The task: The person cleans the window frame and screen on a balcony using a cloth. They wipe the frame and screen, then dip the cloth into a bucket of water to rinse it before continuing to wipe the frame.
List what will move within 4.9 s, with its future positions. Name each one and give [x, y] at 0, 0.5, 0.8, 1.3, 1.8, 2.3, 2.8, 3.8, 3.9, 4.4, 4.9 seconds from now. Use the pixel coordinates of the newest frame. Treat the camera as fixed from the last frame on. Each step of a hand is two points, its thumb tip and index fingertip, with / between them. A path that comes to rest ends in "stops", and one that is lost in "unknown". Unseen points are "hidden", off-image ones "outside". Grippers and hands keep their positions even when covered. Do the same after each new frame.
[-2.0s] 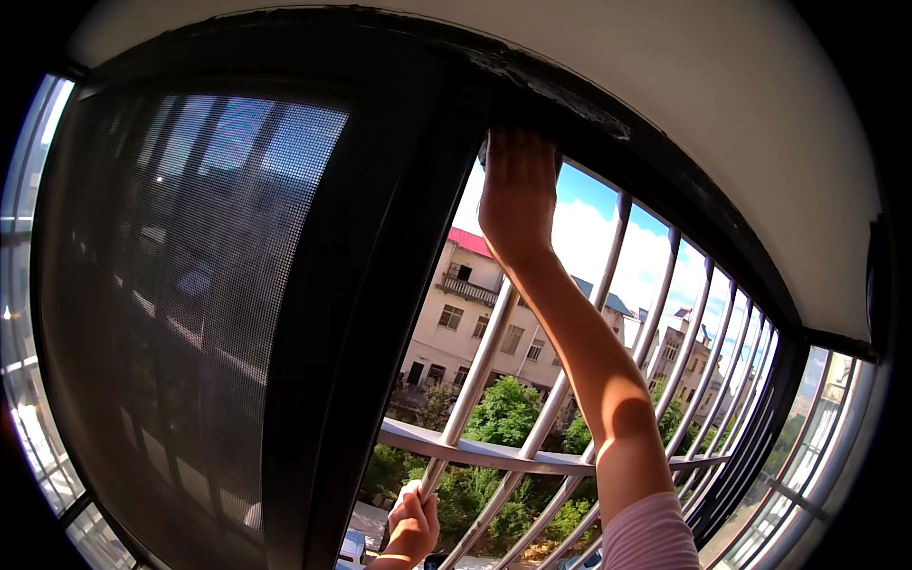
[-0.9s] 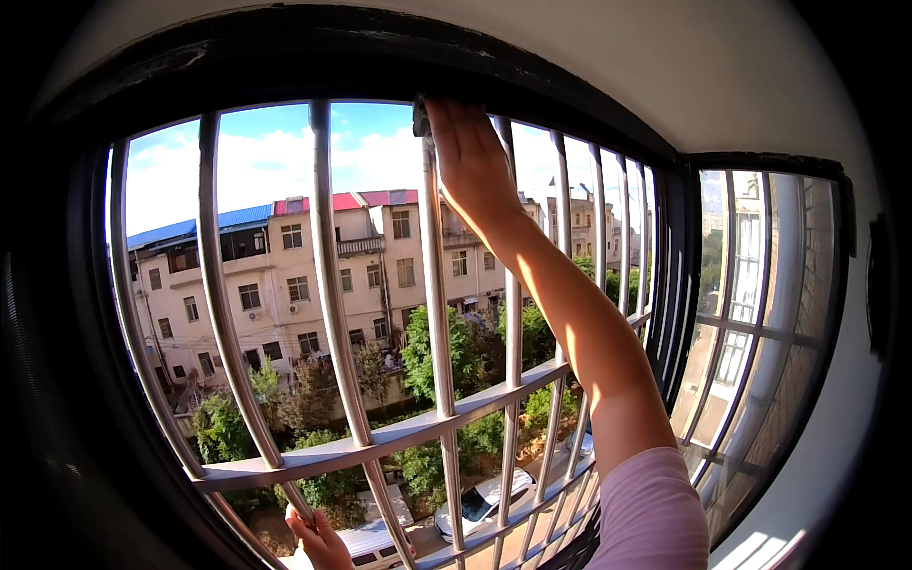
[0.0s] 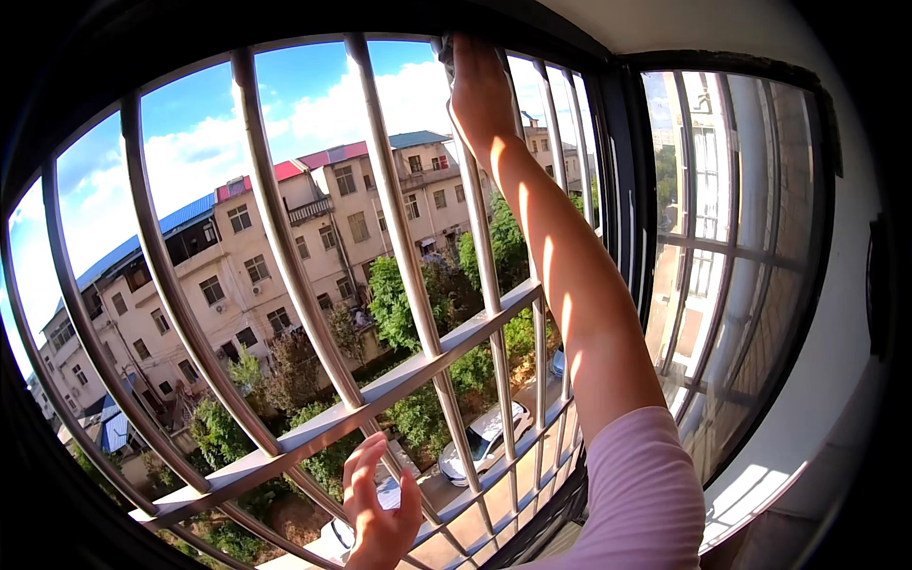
gray cleaning cloth: [446, 56] [444, 55] [443, 55] [499, 60] [534, 70] [574, 76] [567, 80] [569, 81] [569, 81] [589, 118] [603, 211]
left hand: [403, 471]/[368, 436] [422, 309]/[371, 276] [424, 232]/[421, 246] [406, 230]/[400, 260] [401, 228]/[394, 263] [405, 227]/[397, 260] [401, 231]/[393, 266] [400, 235]/[394, 257] [401, 234]/[396, 258] [405, 228]/[395, 263] [409, 228]/[395, 261]
right hand: [463, 67]/[459, 34] [437, 43]/[437, 36] [454, 74]/[447, 43] [510, 73]/[506, 44] [547, 82]/[541, 52] [577, 79]/[581, 68] [573, 85]/[576, 75] [572, 96]/[576, 81] [574, 90]/[577, 75] [582, 133]/[584, 129] [597, 220]/[599, 218]

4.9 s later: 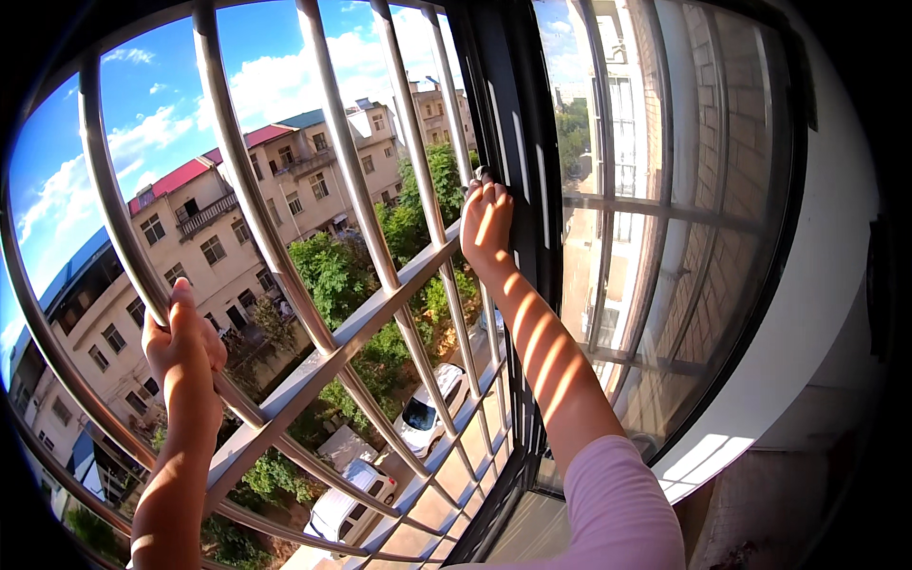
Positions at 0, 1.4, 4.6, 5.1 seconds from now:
gray cleaning cloth: [482, 177] [496, 385] [515, 373] [513, 212]
left hand: [181, 278]/[182, 320] [148, 311]/[153, 280] [158, 308]/[157, 346] [188, 273]/[188, 309]
right hand: [475, 189]/[478, 186] [506, 377]/[500, 383] [512, 382]/[513, 374] [513, 200]/[520, 191]

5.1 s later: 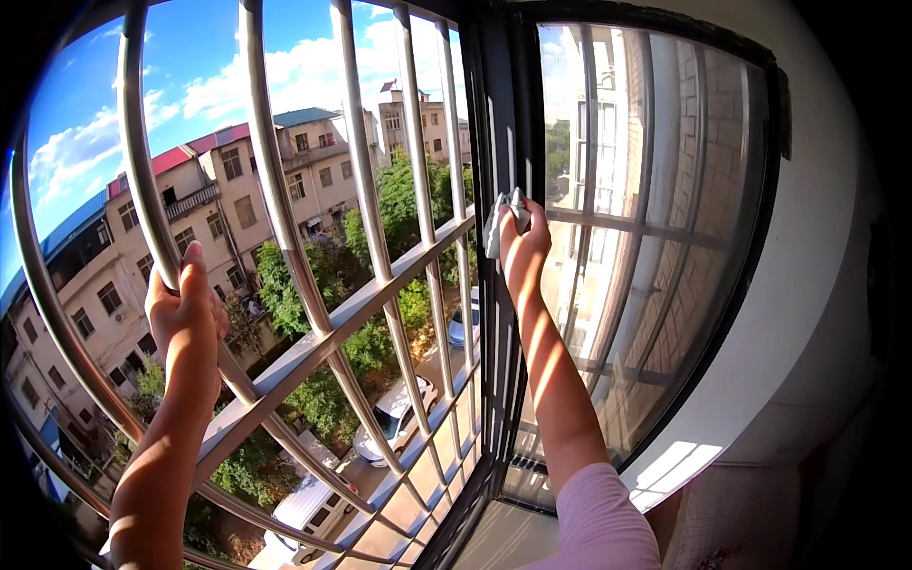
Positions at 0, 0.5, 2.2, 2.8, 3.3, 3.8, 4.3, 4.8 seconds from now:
gray cleaning cloth: [504, 219] [468, 30] [451, 32] [448, 29] [468, 65] [462, 49] [470, 27] [470, 62]
right hand: [506, 209]/[513, 201] [476, 42]/[473, 38] [458, 50]/[466, 32] [453, 40]/[462, 34] [459, 78]/[469, 69] [464, 56]/[468, 48] [477, 30]/[479, 21] [476, 42]/[477, 38]

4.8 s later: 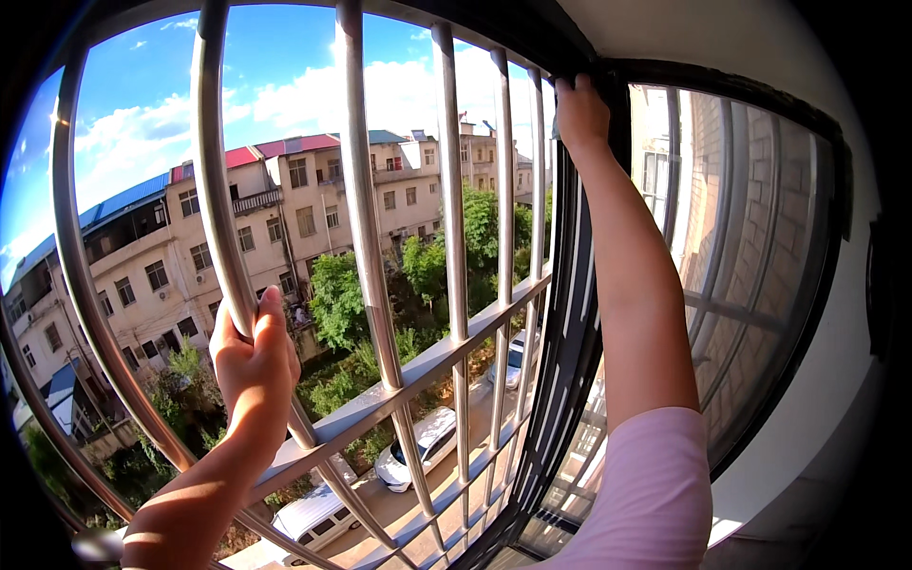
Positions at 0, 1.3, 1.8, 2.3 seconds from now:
gray cleaning cloth: [557, 117] [556, 106] [558, 125] [556, 226]
right hand: [564, 97]/[565, 92] [561, 83]/[574, 82] [568, 103]/[579, 106] [564, 225]/[568, 226]

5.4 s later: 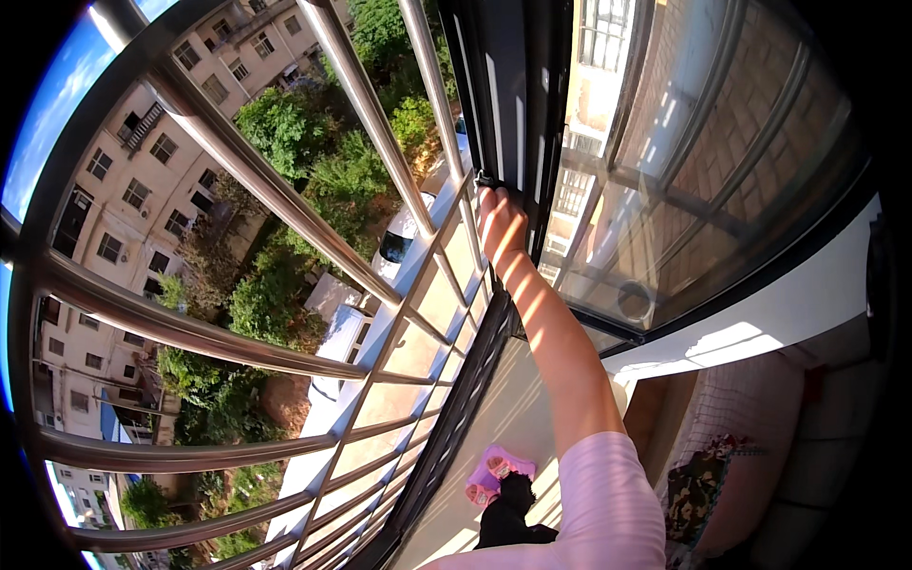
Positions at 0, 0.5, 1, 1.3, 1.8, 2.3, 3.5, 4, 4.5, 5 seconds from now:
gray cleaning cloth: [486, 185] [486, 264] [509, 345] [459, 437] [351, 497] [354, 497] [471, 188] [472, 179] [469, 145] [471, 89]
right hand: [487, 199]/[486, 195] [490, 254]/[492, 244] [510, 336]/[501, 318] [465, 425]/[458, 403] [543, 383]/[537, 372] [555, 398]/[546, 395] [675, 203]/[672, 199] [673, 208]/[672, 204] stops

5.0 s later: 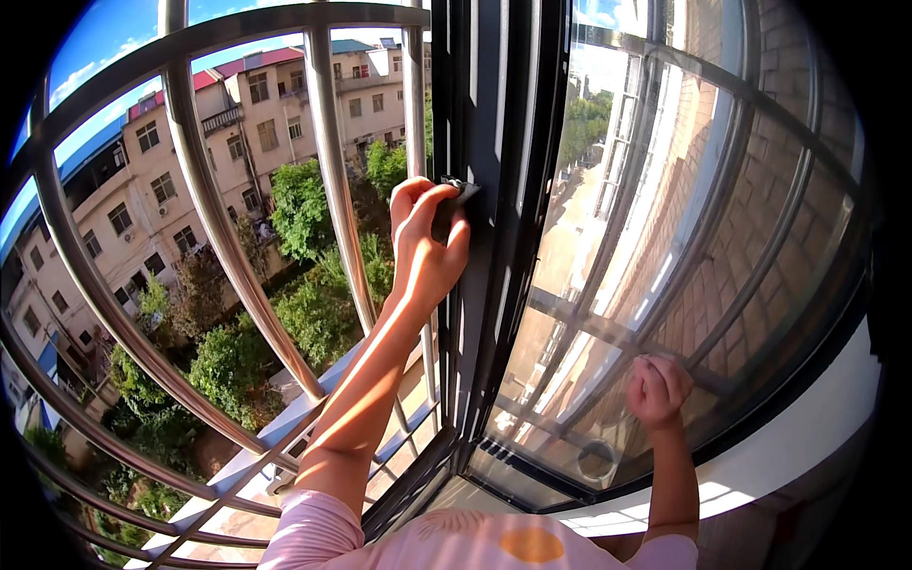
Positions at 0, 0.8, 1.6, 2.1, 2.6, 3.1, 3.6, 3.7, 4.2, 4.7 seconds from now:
gray cleaning cloth: [452, 204] [445, 200] [441, 204] [440, 204] [441, 203] [445, 197] [448, 242] [449, 250] [451, 286] [454, 51]
left hand: [454, 212]/[449, 191] [449, 216]/[442, 200] [434, 243]/[443, 198] [439, 238]/[441, 198] [446, 236]/[442, 195] [447, 225]/[446, 202] [444, 36]/[449, 11] [446, 39]/[458, 5] [448, 302]/[448, 281] [446, 73]/[454, 48]

